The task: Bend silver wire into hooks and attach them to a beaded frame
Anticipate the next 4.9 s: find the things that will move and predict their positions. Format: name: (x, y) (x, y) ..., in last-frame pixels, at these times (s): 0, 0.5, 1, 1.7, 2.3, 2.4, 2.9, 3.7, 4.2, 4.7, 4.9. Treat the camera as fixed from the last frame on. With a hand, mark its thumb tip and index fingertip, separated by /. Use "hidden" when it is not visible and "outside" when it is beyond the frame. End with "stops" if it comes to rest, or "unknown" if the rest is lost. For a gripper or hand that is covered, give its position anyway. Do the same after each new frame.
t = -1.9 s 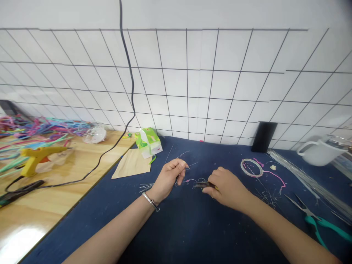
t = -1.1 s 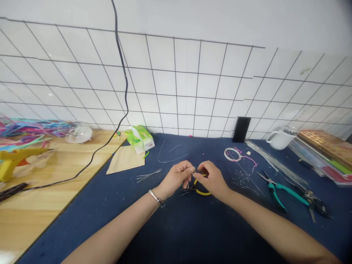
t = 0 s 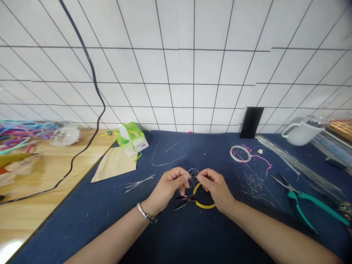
silver wire frame with pink bead: (193, 180) (194, 182) (192, 181) (194, 183) (191, 185) (191, 185) (192, 185) (195, 184) (198, 186) (195, 183) (194, 183)
left hand: (189, 175)/(189, 180) (193, 178)/(191, 185) (189, 174)/(188, 180) (192, 179)/(191, 183) (192, 178)/(191, 183) (192, 179)/(192, 184) (192, 181)/(192, 185) (190, 177)/(197, 179) (193, 190)/(197, 173) (193, 182)/(193, 180) (191, 178)/(190, 180)

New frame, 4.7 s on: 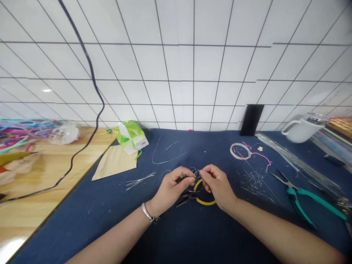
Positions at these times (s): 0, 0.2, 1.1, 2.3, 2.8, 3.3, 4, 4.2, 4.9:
silver wire frame with pink bead: (196, 180) (195, 180) (194, 181) (193, 180) (193, 183) (192, 182) (191, 182) (191, 182) (191, 186)
left hand: (193, 179)/(194, 177) (192, 175)/(191, 177) (192, 175)/(192, 179) (191, 174)/(192, 179) (194, 177)/(193, 184) (191, 173)/(191, 178) (190, 172)/(190, 175) (191, 173)/(191, 175) (191, 175)/(191, 177)
right hand: (203, 171)/(204, 177) (203, 171)/(204, 176) (202, 172)/(202, 176) (199, 176)/(201, 181) (198, 184)/(191, 175) (198, 183)/(196, 177) (199, 174)/(195, 172) (199, 173)/(198, 175) (199, 179)/(199, 182)

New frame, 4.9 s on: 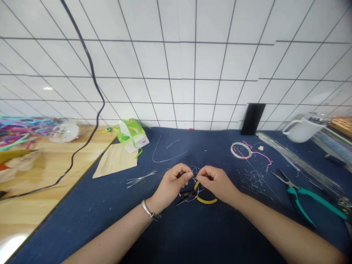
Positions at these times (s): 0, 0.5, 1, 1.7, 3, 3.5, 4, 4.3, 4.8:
silver wire frame with pink bead: (192, 185) (193, 190) (193, 195) (197, 193) (199, 197) (198, 195) (200, 195) (201, 196) (198, 194)
left hand: (192, 173)/(192, 176) (199, 184)/(194, 182) (195, 185)/(192, 187) (196, 182)/(195, 183) (199, 184)/(197, 186) (198, 185)/(200, 186) (200, 186)/(199, 187) (200, 185)/(200, 187) (199, 183)/(197, 187)
right hand: (199, 178)/(200, 181) (201, 179)/(202, 182) (200, 190)/(200, 189) (208, 183)/(207, 186) (207, 186)/(207, 189) (209, 179)/(207, 185) stops

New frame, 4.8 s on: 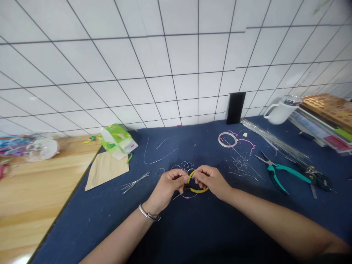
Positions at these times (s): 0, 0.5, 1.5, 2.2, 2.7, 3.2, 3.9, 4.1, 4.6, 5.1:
silver wire frame with pink bead: (189, 186) (171, 169) (173, 169) (180, 173) (181, 173) (186, 173) (186, 175) (186, 175) (186, 175) (183, 172)
small curved silver wire hook: (188, 166) (188, 166) (184, 164) (186, 167) (193, 163) (195, 158) (189, 167) (188, 167) (190, 166) (188, 164)
left hand: (189, 177)/(188, 180) (169, 163)/(169, 166) (170, 162)/(170, 166) (178, 168)/(178, 172) (179, 168)/(180, 172) (183, 169)/(183, 174) (184, 170)/(185, 173) (184, 171)/(185, 173) (183, 171)/(181, 173) (178, 167)/(175, 171)
right hand: (197, 173)/(196, 178) (202, 164)/(201, 166) (187, 158)/(184, 160) (191, 163)/(191, 165) (196, 159)/(194, 160) (200, 155)/(196, 154) (192, 167)/(190, 165) (193, 166)/(191, 165) (195, 165)/(193, 163) (198, 160)/(198, 164)

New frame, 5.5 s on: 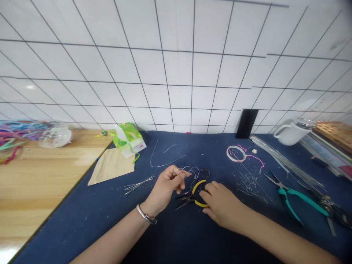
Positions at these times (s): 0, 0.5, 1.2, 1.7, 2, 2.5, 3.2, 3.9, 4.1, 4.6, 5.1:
yellow-handled pliers: (193, 198) (198, 202) (219, 177) (209, 192) (201, 230) (220, 197) (208, 167) (207, 172) (205, 173) stops
silver wire frame with pink bead: (189, 179) (187, 178) (188, 179) (188, 178) (187, 177) (187, 174) (183, 173) (187, 182) (187, 184) stops
small curved silver wire hook: (195, 172) (194, 171) (194, 172) (193, 170) (193, 170) (190, 166) (188, 163) (194, 176) (196, 180) (195, 181) (196, 184)
left hand: (185, 175)/(182, 177) (184, 173)/(181, 176) (184, 175)/(181, 177) (183, 173)/(180, 176) (183, 172)/(180, 176) (180, 169)/(178, 173) (177, 167)/(174, 171) (183, 174)/(179, 177) (185, 176)/(181, 178) stops
right hand: (205, 211)/(203, 199) (209, 213)/(205, 210) (222, 185)/(216, 176) (207, 196)/(205, 199) (203, 231)/(199, 228) (225, 198)/(224, 196) (207, 170)/(211, 169) (205, 173)/(205, 171) stops

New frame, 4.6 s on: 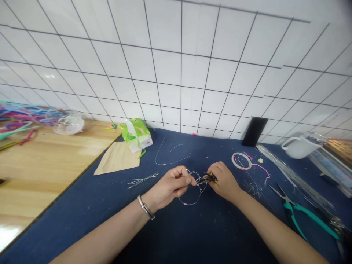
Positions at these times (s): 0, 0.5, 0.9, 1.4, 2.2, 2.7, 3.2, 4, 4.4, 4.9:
yellow-handled pliers: (210, 177) (209, 179) (209, 179) (208, 182) (208, 178) (218, 171) (214, 176) (215, 175) (214, 174) (209, 180)
small curved silver wire hook: (202, 184) (202, 187) (203, 189) (204, 191) (204, 191) (202, 178) hidden hidden hidden hidden
left hand: (192, 178)/(188, 179) (192, 180)/(188, 181) (193, 181)/(189, 182) (194, 182)/(190, 183) (194, 180)/(189, 182) (192, 175)/(189, 178) (195, 180)/(193, 181) (198, 184)/(197, 186) (196, 182)/(196, 184) (194, 180)/(193, 184)
right hand: (210, 177)/(209, 176) (209, 178)/(208, 177) (208, 179)/(207, 178) (206, 179)/(208, 180) (209, 178)/(207, 175) (211, 171)/(211, 174) (205, 181)/(209, 185) (205, 180)/(208, 184) (208, 176)/(207, 183) (206, 182)/(205, 181)

